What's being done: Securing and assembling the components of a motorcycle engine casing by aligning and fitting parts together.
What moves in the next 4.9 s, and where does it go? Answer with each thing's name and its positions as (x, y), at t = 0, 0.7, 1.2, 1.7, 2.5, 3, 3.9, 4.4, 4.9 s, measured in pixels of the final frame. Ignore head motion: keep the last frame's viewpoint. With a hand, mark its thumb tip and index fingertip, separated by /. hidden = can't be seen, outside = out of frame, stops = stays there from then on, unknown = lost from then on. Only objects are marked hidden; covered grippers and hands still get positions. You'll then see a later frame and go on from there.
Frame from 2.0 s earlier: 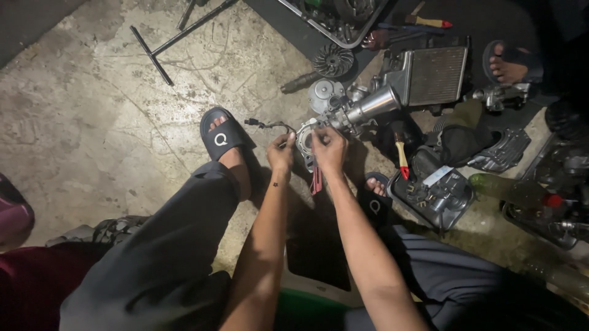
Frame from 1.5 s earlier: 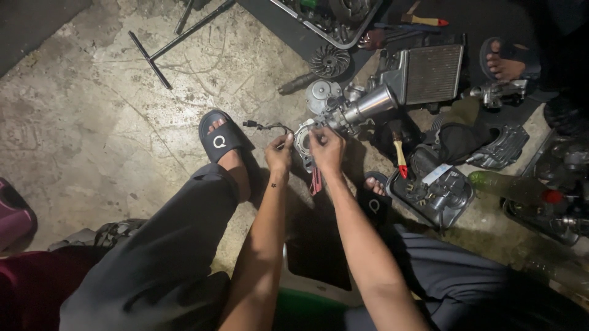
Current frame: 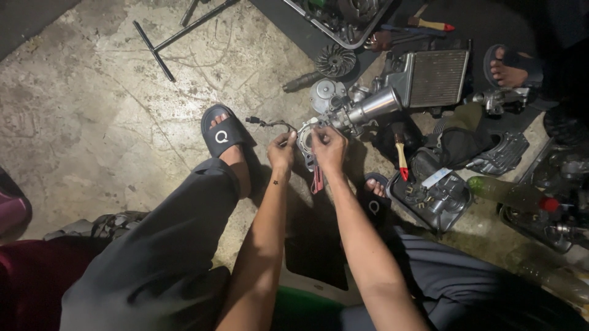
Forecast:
red utility knife: (318, 176) (321, 158) (322, 156) (319, 156) (323, 158) (323, 157) (322, 161) (324, 175) (322, 172)
left hand: (294, 133)/(294, 134) (302, 129)/(298, 126) (308, 135)/(299, 115) (301, 119)/(299, 120) (304, 122)/(284, 122) (303, 125)/(294, 125) (295, 129)/(293, 127) stops
right hand: (313, 130)/(315, 130) (323, 122)/(327, 117) (325, 122)/(328, 120) (319, 125)/(323, 120) (319, 122)/(324, 117) (321, 122)/(323, 121) (319, 128)/(320, 128) stops

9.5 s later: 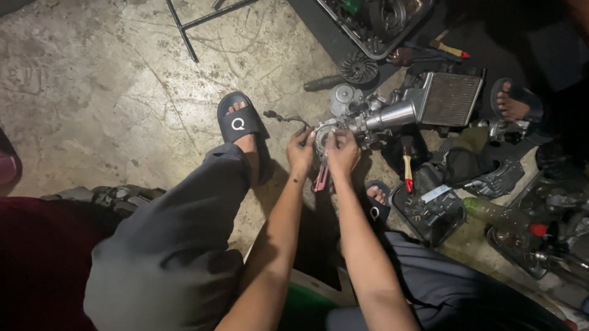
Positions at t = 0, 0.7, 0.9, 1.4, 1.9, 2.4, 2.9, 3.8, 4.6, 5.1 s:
red utility knife: (323, 171) (325, 177) (326, 178) (327, 177) (330, 177) (328, 177) (330, 178) stops

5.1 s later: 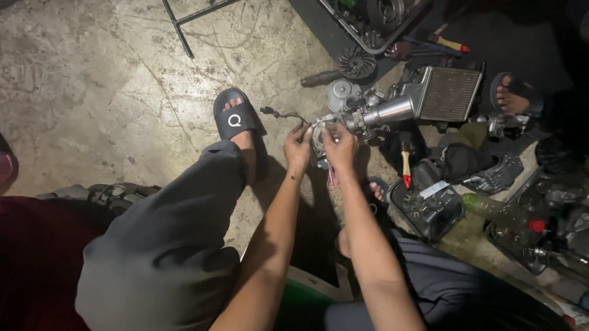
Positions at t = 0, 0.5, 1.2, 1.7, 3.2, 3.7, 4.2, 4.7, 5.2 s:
red utility knife: (331, 175) (342, 155) (346, 167) (349, 175) (307, 162) stops
left hand: (309, 127)/(308, 121) (326, 121)/(316, 117) (291, 126)/(288, 125) (309, 128)/(292, 125) (305, 162)/(302, 161) stops
right hand: (324, 129)/(326, 128) (345, 120)/(348, 113) (334, 119)/(336, 120) (338, 127)/(337, 126) (323, 157)/(325, 156) (321, 157)/(324, 155) stops

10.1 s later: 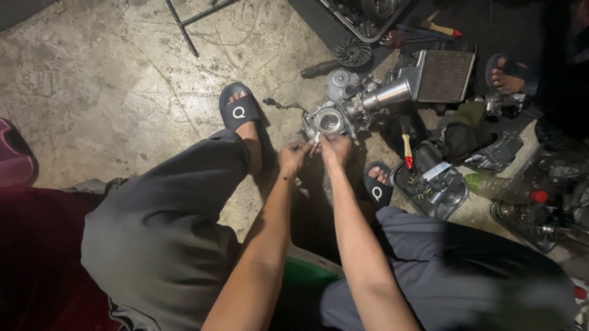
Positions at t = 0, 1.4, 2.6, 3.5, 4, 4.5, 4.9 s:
red utility knife: (314, 147) (314, 146) (311, 145) (311, 140) (310, 140) (312, 143) (294, 162)
left hand: (311, 143)/(309, 148) (313, 143)/(311, 148) (311, 139)/(308, 143) (307, 136)/(298, 140) (307, 136)/(299, 141) (306, 135)/(303, 138) (314, 129)/(309, 131)
right hand: (321, 135)/(322, 136) (320, 135)/(322, 135) (320, 134)/(323, 134) (319, 137)/(322, 137) (317, 137)/(320, 137) (324, 137)/(327, 134) (344, 141)/(343, 140)

